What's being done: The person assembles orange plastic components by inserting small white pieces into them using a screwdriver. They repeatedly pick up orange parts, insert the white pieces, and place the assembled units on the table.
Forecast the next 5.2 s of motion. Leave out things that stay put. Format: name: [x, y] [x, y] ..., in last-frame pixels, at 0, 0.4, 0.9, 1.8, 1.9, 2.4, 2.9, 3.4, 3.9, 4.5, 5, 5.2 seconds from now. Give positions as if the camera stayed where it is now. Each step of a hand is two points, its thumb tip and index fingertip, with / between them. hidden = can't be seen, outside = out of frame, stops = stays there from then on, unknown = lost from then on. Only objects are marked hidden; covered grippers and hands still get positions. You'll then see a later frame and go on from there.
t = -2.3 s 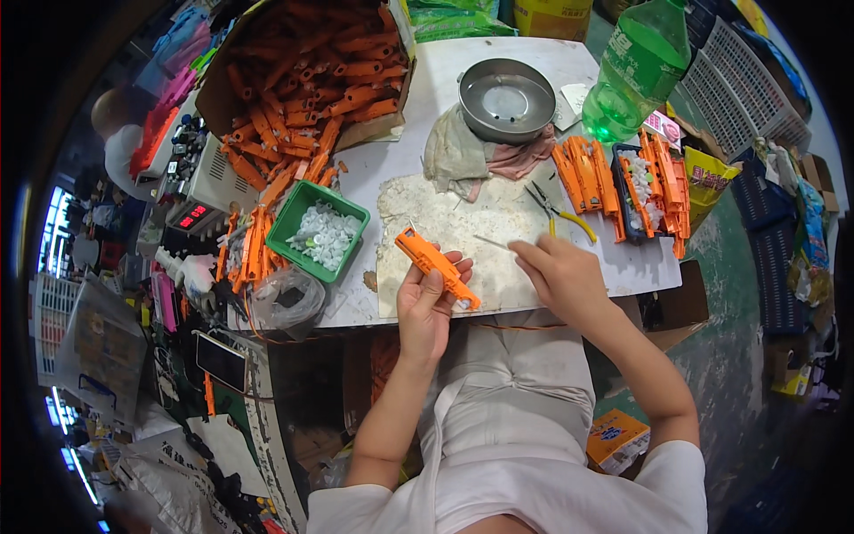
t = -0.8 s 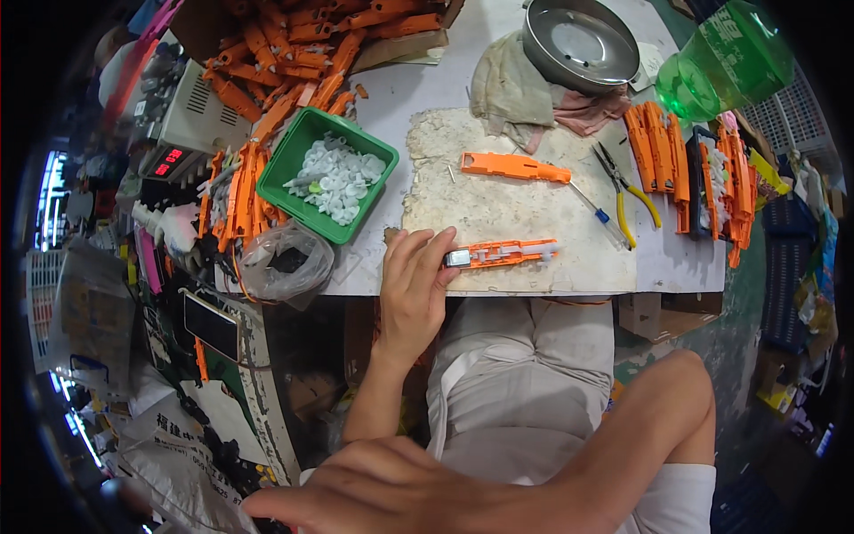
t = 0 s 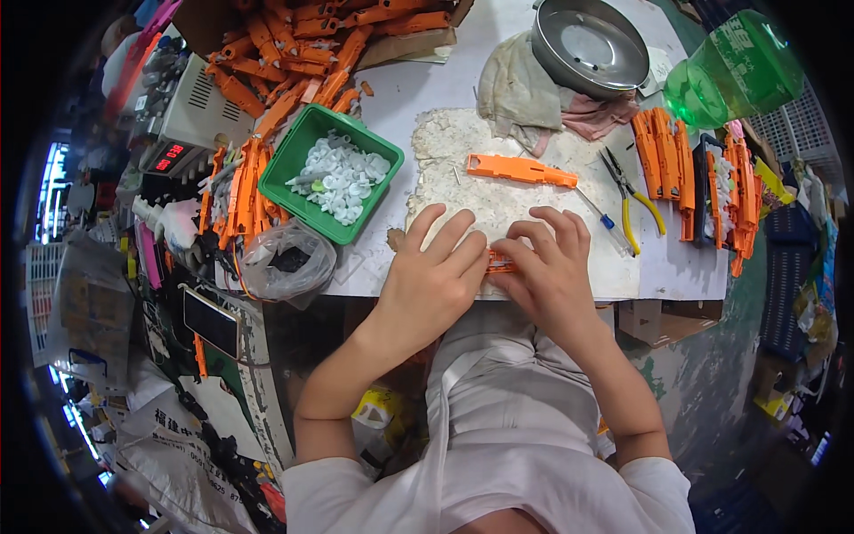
small white gear: hidden hidden hidden hidden hidden hidden hidden hidden [515, 292] [530, 313] [528, 291] [536, 296]
left hand: [474, 270]/[480, 253] [475, 267]/[483, 246] [478, 295]/[477, 283] [714, 246]/[721, 231] [723, 219]/[726, 203] [354, 191]/[348, 173] [339, 177]/[333, 165] [363, 176]/[360, 171] [503, 303]/[494, 295] [521, 323]/[507, 281] [518, 306]/[504, 267] [526, 303]/[519, 272]
right hand: [497, 280]/[502, 247] [497, 278]/[502, 248] [492, 308]/[506, 280] [703, 316]/[701, 311] [702, 320]/[702, 314] [688, 294]/[683, 289] [628, 301]/[625, 302] [618, 307]/[617, 307] [557, 320]/[566, 309] [542, 314]/[544, 303] [537, 315]/[541, 298] [548, 307]/[556, 298]

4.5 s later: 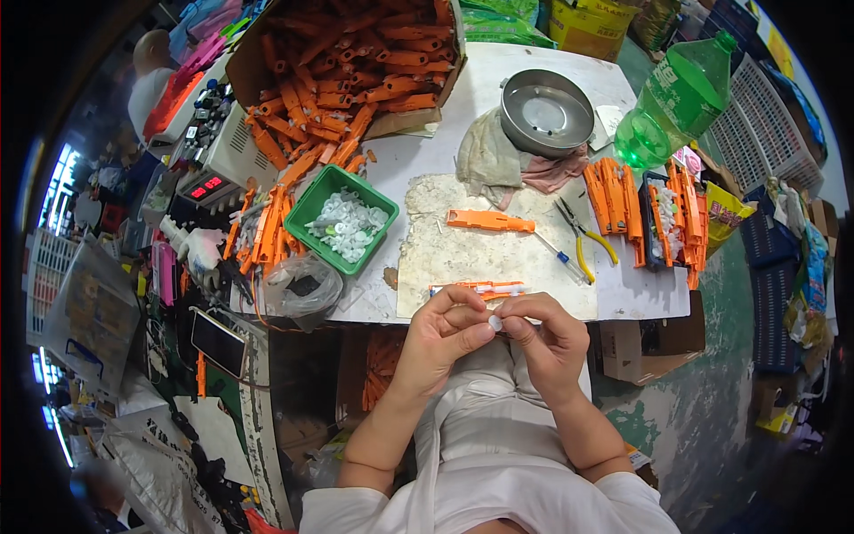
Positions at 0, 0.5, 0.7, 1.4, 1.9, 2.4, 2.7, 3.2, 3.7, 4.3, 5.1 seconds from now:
orange housing with motor: [486, 288] [486, 288] [486, 288] [486, 288] [470, 291] [461, 292] [462, 293] [462, 293] [461, 292] [462, 292] [470, 296]
small white gear: [495, 323] [495, 309] [502, 315] [484, 306] [482, 291] hidden hidden hidden hidden hidden hidden
left hand: [488, 332]/[477, 301] [487, 323]/[476, 294] [495, 321]/[490, 300] [485, 323]/[471, 294] [458, 319]/[444, 297] [472, 330]/[459, 299] [475, 331]/[463, 299] [474, 332]/[463, 300] [467, 336]/[463, 299] [468, 338]/[462, 301] [484, 346]/[471, 306]
right hand: [505, 322]/[506, 314] [502, 326]/[504, 312] [512, 323]/[517, 313] [492, 302]/[492, 296] [486, 292]/[487, 285] [471, 292]/[471, 285] [472, 291]/[473, 283] [470, 290]/[473, 281] [478, 296]/[478, 287] [475, 299]/[475, 288] [484, 297]/[483, 287]

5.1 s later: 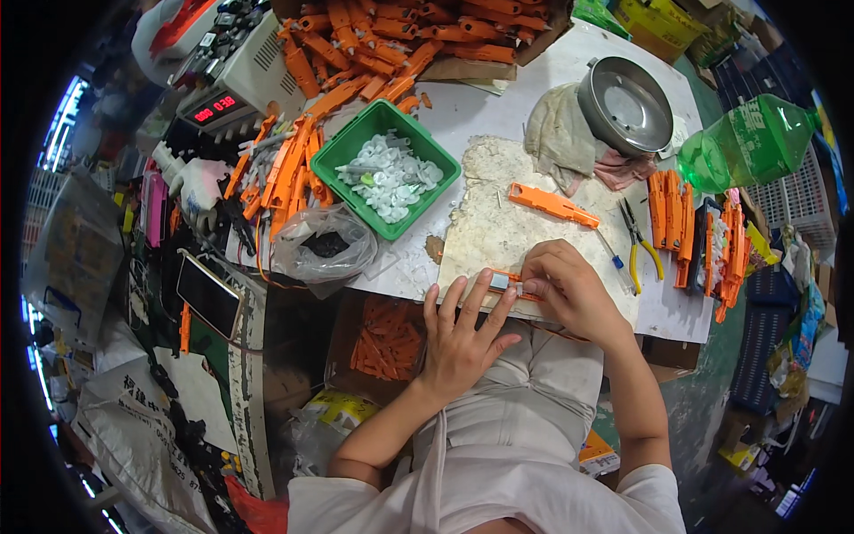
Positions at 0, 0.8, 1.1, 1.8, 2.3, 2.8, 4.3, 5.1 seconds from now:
orange housing with motor: [515, 283] [527, 287] [531, 284] [520, 290] [524, 293] [519, 292] [537, 316] [543, 307]
orange housing cover: [552, 206] [552, 206] [550, 203] [521, 282] [526, 286] [517, 287] [536, 313] [544, 304]
left hand: [516, 338]/[513, 294] [514, 336]/[513, 293] [508, 330]/[493, 282] [495, 294]/[496, 264] [496, 295]/[503, 273] [491, 294]/[503, 270] [527, 345]/[549, 337] [541, 331]/[559, 324]
right hand: [531, 287]/[533, 277] [546, 254]/[548, 235] [562, 227]/[565, 199] [543, 302]/[540, 275] [562, 294]/[577, 283] [528, 293]/[549, 271] [626, 328]/[623, 328] [677, 385]/[672, 367]

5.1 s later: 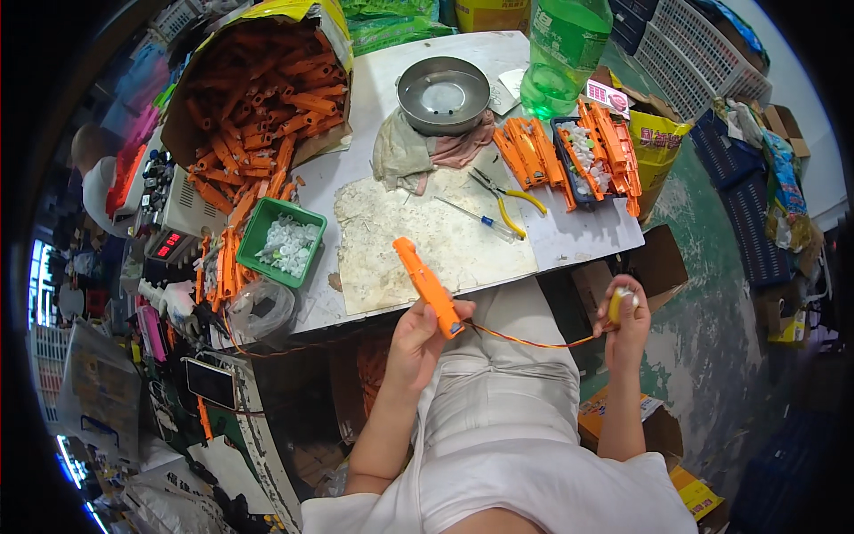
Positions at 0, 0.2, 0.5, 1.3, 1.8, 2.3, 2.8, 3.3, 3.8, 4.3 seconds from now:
orange housing with motor: [428, 287] [440, 273] [417, 270] [469, 147] [470, 147] [470, 144] [456, 155] hidden hidden hidden
orange housing cover: [427, 284] [438, 270] [416, 268] [469, 145] [470, 145] [469, 142] [455, 154] hidden hidden hidden
yellow power connector with wires: [619, 304] [526, 319] [469, 312] hidden hidden hidden hidden hidden [491, 319] hidden
assembled orange plastic unit: hidden hidden hidden hidden hidden hidden hidden hidden [313, 149] [400, 222]
left hand: [427, 305]/[452, 295] [451, 291]/[463, 275] [436, 286]/[435, 266] [421, 246]/[413, 229] [423, 247]/[423, 234] [425, 246]/[426, 235] [433, 291]/[437, 280] [313, 137]/[302, 122] [297, 151]/[279, 145] [409, 266]/[409, 238]
right hand: [619, 296]/[610, 284] [495, 329]/[513, 301] [440, 320]/[464, 297] [467, 177]/[491, 185] [467, 177]/[490, 186] [467, 176]/[489, 184] [461, 194]/[475, 195] [395, 365]/[417, 347] [453, 323]/[464, 319] [413, 294]/[435, 272]

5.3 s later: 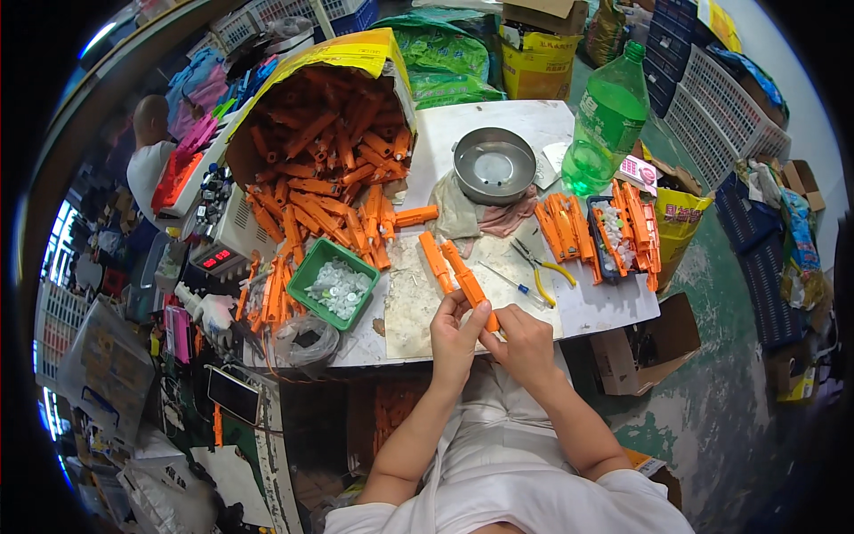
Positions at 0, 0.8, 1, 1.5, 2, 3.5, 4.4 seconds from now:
small blue and clear screwdriver: [516, 286] [516, 286] [516, 286] [516, 286] [505, 310] [523, 349] [522, 376]
yellow power connector with wires: hidden hidden hidden [567, 377] hidden hidden [561, 354]
assembled orange plastic unit: [470, 286] [469, 296] [471, 295] [447, 312] [459, 337] [472, 352] [472, 347]
left hand: [485, 304]/[476, 291] [484, 306]/[473, 285] [485, 308]/[474, 286] [461, 323]/[455, 300] [469, 354]/[468, 326] [479, 375]/[477, 339] [476, 365]/[476, 332]
right hand: [480, 329]/[496, 323] [480, 335]/[497, 328] [481, 338]/[497, 330] [555, 355]/[566, 343] [520, 317]/[520, 309] [538, 356]/[535, 354] [538, 377]/[533, 382]

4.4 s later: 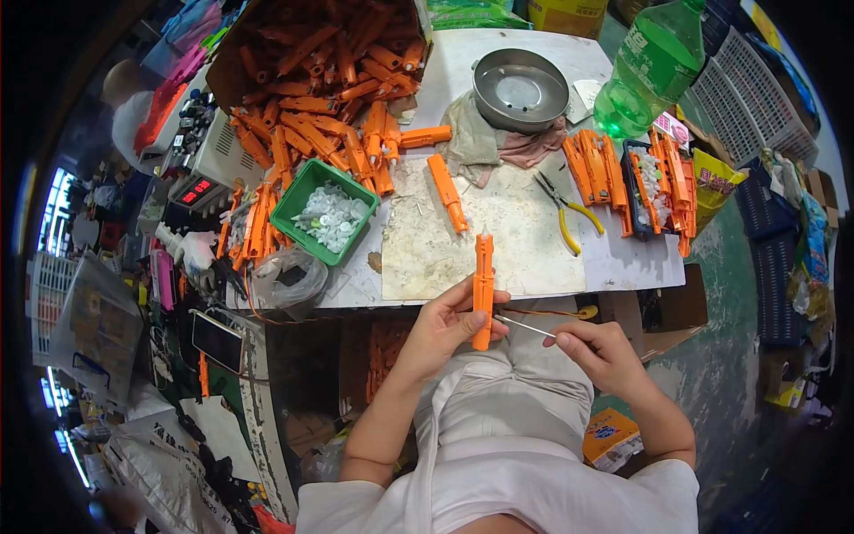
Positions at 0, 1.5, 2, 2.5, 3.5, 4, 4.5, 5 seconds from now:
small blue and clear screwdriver: [539, 332] [554, 238] [516, 267] [524, 264] [521, 262] [519, 271] [518, 275] [521, 280]
assembled orange plastic unit: [483, 292] [503, 300] [455, 260] [459, 262] [460, 261] [460, 263] stops
left hand: [488, 315]/[489, 275] [496, 314]/[492, 269] [453, 277]/[460, 250] stops
right hand: [558, 337]/[550, 341] [542, 256]/[527, 260] [536, 292]/[532, 265] [565, 297]/[542, 265] [561, 297]/[541, 263] [537, 298]/[530, 270] [545, 304]/[534, 276] [547, 305]/[535, 281]

